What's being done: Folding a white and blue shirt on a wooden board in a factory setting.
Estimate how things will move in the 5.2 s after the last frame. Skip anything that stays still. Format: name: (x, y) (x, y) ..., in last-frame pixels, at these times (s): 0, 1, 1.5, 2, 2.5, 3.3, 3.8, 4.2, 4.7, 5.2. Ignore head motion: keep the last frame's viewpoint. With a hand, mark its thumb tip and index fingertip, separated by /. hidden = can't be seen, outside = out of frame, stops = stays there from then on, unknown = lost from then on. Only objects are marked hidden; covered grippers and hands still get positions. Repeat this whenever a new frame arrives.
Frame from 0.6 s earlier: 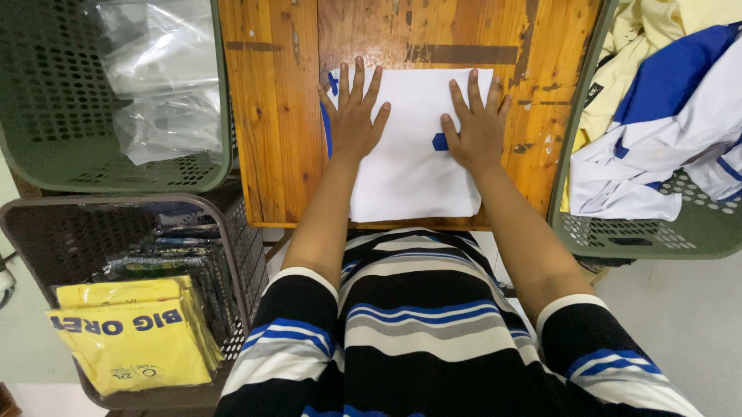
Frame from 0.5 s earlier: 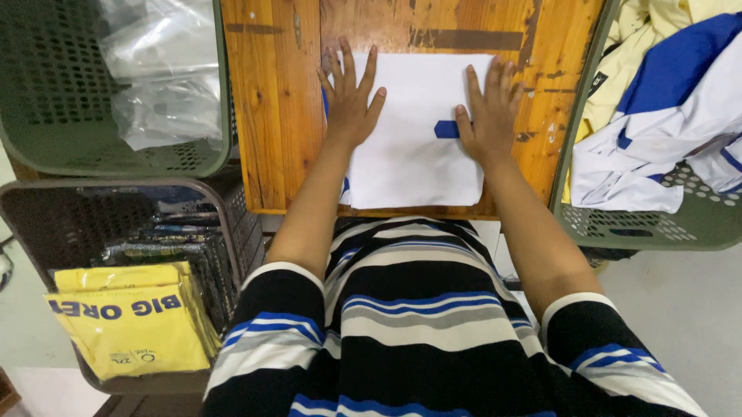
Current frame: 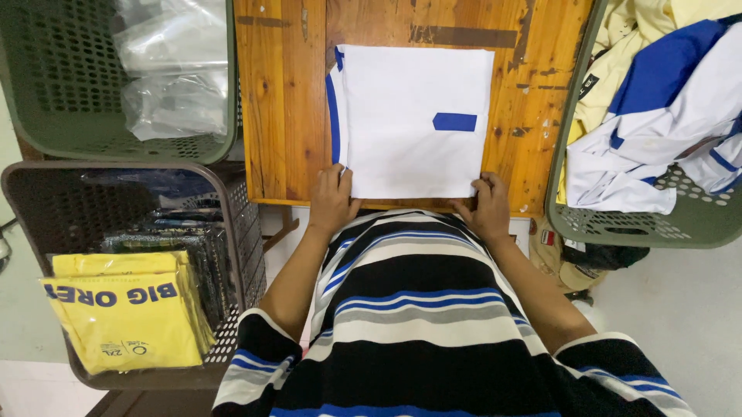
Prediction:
folded white shirt with blue collar: (409, 122) (409, 122) (409, 122) (409, 122) (413, 125) (408, 126) (419, 115) (407, 122) (453, 136) (432, 110)
left hand: (365, 196)/(352, 171) (360, 197)/(345, 186) (343, 194)/(342, 202) (355, 195)/(349, 199) (349, 197)/(346, 204) (373, 160)/(337, 136) (386, 149)/(359, 142) (361, 142)/(347, 113) (375, 113)/(372, 101) (363, 154)/(360, 153)
right hand: (458, 200)/(476, 185) (465, 195)/(477, 194) (475, 194)/(480, 201) (471, 197)/(478, 203) (470, 195)/(481, 201) (436, 136)/(449, 101) (388, 212)/(390, 161) (445, 172)/(436, 150) (538, 105)/(537, 89) (479, 160)/(497, 152)

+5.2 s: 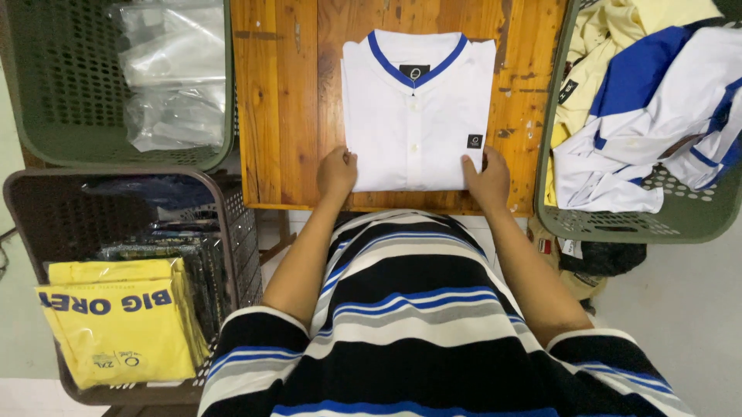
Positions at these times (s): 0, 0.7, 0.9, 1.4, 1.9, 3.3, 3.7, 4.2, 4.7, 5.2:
left hand: (354, 157)/(351, 158) (367, 129)/(365, 126) (359, 135)/(354, 134) (372, 166)/(367, 165) (363, 180)/(352, 186) (384, 125)/(362, 87) (386, 124)/(363, 84) (379, 163)/(366, 130) (367, 165)/(348, 136) (384, 176)/(380, 148)
right hand: (464, 158)/(481, 151) (472, 118)/(471, 118) (478, 127)/(478, 123) (468, 162)/(478, 150) (473, 173)/(487, 157) (447, 105)/(475, 78) (459, 86)/(477, 62) (438, 162)/(451, 135) (440, 169)/(454, 143) (411, 194)/(417, 156)

